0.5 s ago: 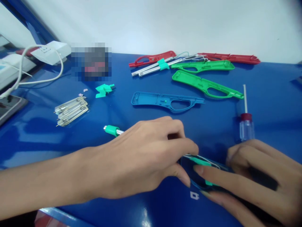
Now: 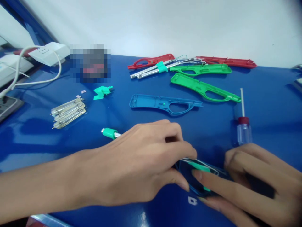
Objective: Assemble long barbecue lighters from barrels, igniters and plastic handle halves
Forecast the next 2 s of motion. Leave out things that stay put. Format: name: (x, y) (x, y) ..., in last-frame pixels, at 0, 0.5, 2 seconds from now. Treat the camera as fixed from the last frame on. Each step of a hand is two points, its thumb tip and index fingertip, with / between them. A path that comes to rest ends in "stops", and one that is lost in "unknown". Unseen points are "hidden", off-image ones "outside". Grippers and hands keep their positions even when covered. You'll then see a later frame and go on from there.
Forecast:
partly assembled blue lighter with metal barrel: (188, 168) (198, 178) (195, 174)
left hand: (192, 175)/(197, 161) (183, 151)/(188, 165) (186, 159)/(200, 165)

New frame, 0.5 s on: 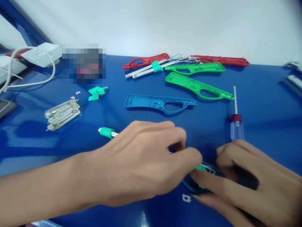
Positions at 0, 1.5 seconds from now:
left hand: (176, 150)/(183, 163) (180, 158)/(193, 164)

